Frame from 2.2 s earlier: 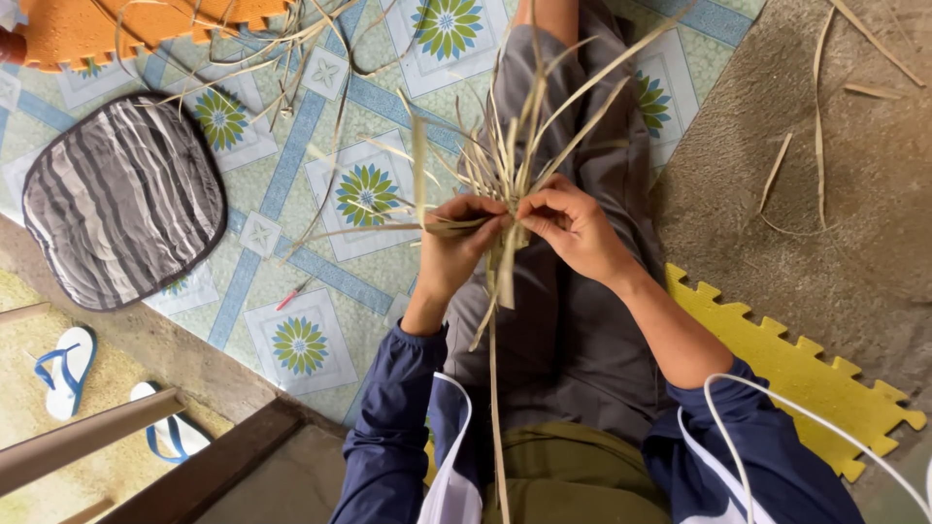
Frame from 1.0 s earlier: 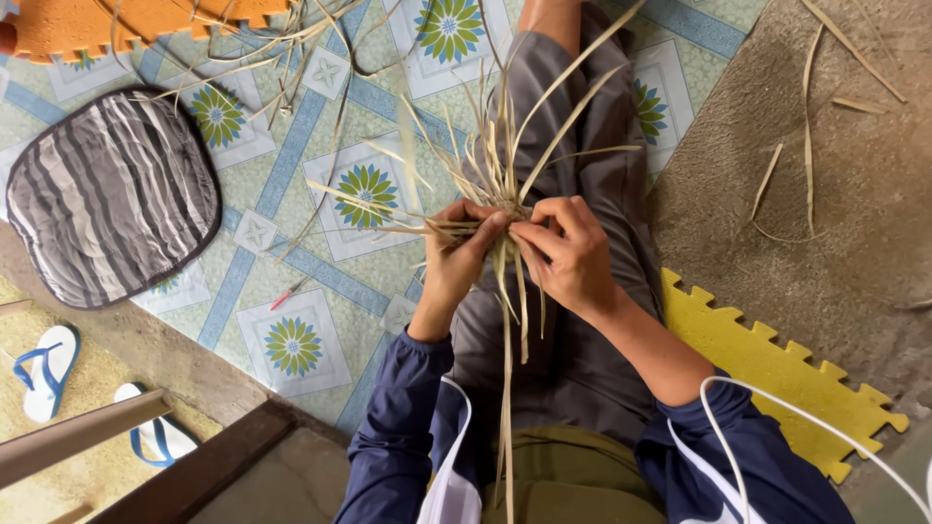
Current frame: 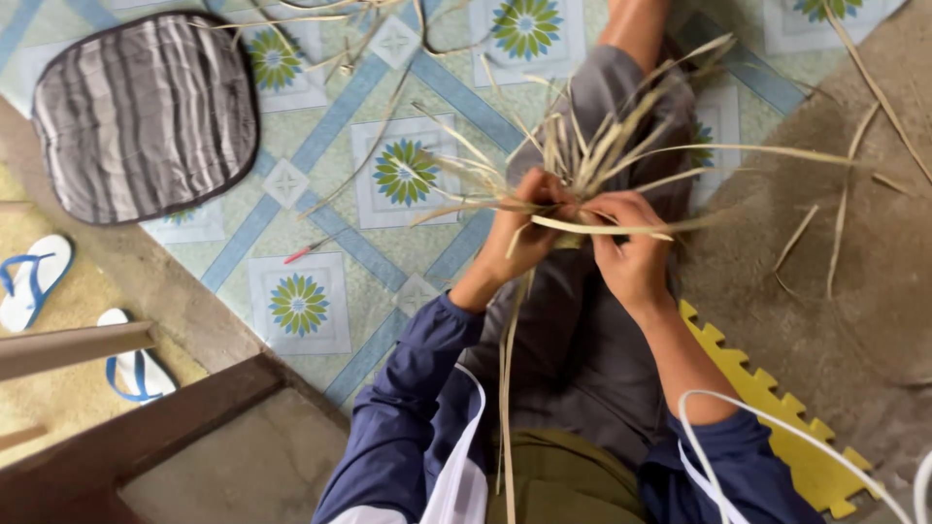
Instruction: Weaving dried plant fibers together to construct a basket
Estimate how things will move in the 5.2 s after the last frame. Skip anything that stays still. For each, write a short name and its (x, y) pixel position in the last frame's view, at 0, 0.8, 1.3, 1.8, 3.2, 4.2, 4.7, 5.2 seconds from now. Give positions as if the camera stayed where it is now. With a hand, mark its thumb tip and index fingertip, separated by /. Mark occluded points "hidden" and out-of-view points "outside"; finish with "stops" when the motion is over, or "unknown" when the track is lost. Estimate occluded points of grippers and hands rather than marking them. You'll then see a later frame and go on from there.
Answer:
partly woven dried-fiber basket: (569, 218) (547, 223) (543, 221) (602, 220) (552, 211) (553, 219) (549, 217) (561, 217)
left hand: (575, 213)/(563, 199) (549, 216)/(524, 194) (548, 225)/(526, 197) (610, 216)/(582, 183) (556, 207)/(549, 208) (559, 200)/(543, 193) (553, 202)/(534, 195) (563, 206)/(546, 193)
right hand: (583, 208)/(585, 208) (558, 222)/(565, 219) (542, 242)/(541, 241) (603, 252)/(610, 242) (562, 192)/(566, 184) (542, 263)/(555, 214) (551, 227)/(546, 217) (582, 179)/(588, 175)

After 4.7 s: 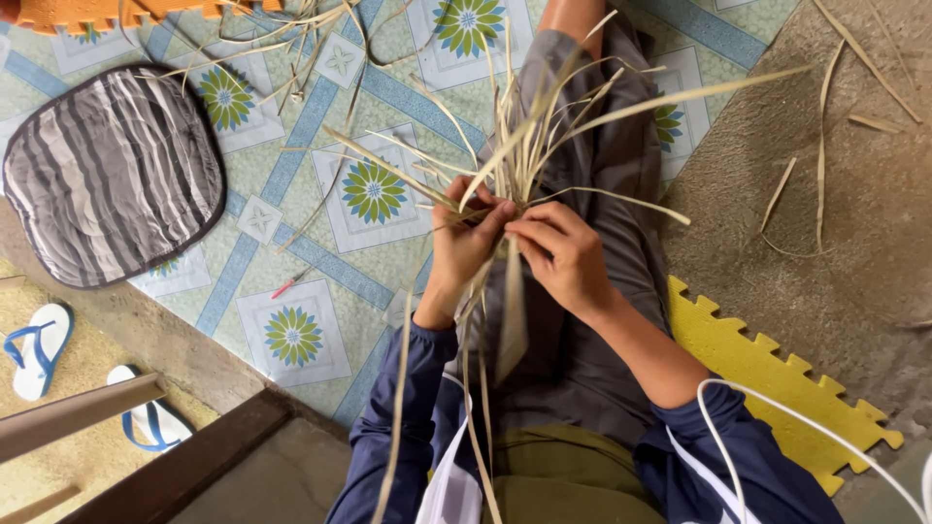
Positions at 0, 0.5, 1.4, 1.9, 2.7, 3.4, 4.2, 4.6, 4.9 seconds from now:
partly woven dried-fiber basket: (510, 221) (521, 220) (521, 196) (511, 203) (561, 201) (540, 198) stops
left hand: (513, 205)/(493, 200) (522, 209)/(503, 198) (526, 185)/(502, 173) (500, 208)/(474, 189) (565, 194)/(537, 176) (541, 198)/(537, 186) (541, 203)/(534, 198) stops
right hand: (513, 232)/(504, 224) (534, 180)/(540, 175) (524, 207)/(524, 205) (515, 238)/(511, 234) (578, 196)/(585, 180) (548, 192)/(557, 189) (550, 190)/(555, 184) (543, 202)/(544, 190) (542, 200)/(558, 194)

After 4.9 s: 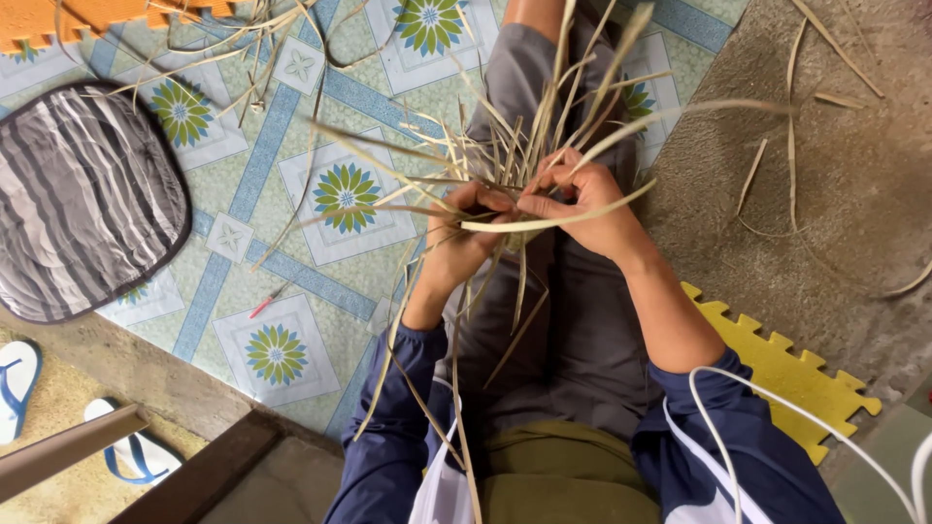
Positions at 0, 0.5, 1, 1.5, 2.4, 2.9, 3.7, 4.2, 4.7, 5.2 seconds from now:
partly woven dried-fiber basket: (517, 198) (516, 209) (506, 220) (509, 218) (514, 225) (506, 220) (510, 214) (509, 214) (509, 212) (509, 224)
left hand: (516, 214)/(510, 208) (520, 202)/(502, 203) (513, 209)/(484, 194) (514, 217)/(494, 195) (517, 224)/(495, 198) (506, 219)/(480, 209) (515, 206)/(509, 199) (513, 211)/(505, 202) (516, 203)/(501, 205) (514, 217)/(490, 197)
right hand: (515, 205)/(530, 197) (511, 221)/(517, 222) (510, 256)/(516, 220) (511, 215)/(521, 216) (530, 258)/(520, 233) (520, 235)/(516, 225) (500, 248)/(497, 244) (491, 214)/(496, 201) (516, 201)/(522, 197) (515, 233)/(515, 230)

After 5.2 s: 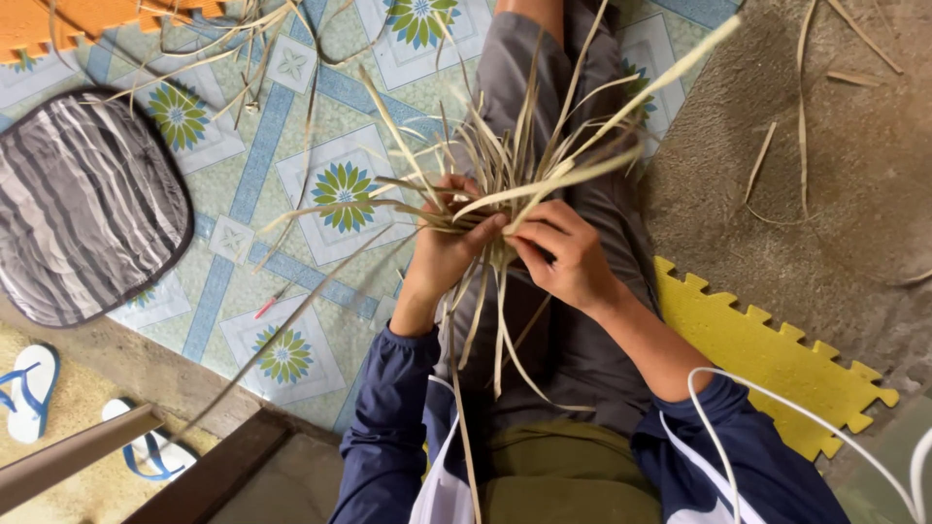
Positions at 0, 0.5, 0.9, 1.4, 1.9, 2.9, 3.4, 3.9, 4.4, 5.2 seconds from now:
partly woven dried-fiber basket: (501, 226) (502, 228) (504, 209) (502, 192) (536, 187) (518, 193) (521, 178) (513, 191) (519, 222) (512, 218)
left hand: (507, 218)/(483, 197) (501, 224)/(474, 200) (510, 208)/(480, 174) (508, 179)/(476, 151) (559, 195)/(530, 154) (468, 153)/(442, 126) unknown
right hand: (506, 235)/(506, 232) (512, 209)/(509, 213) (520, 200)/(516, 182) (515, 203)/(512, 204) (533, 198)/(550, 169) (496, 223)/(509, 159) (494, 203)/(524, 150) (475, 214)/(509, 163) (503, 244)/(534, 176) (517, 214)/(511, 210)

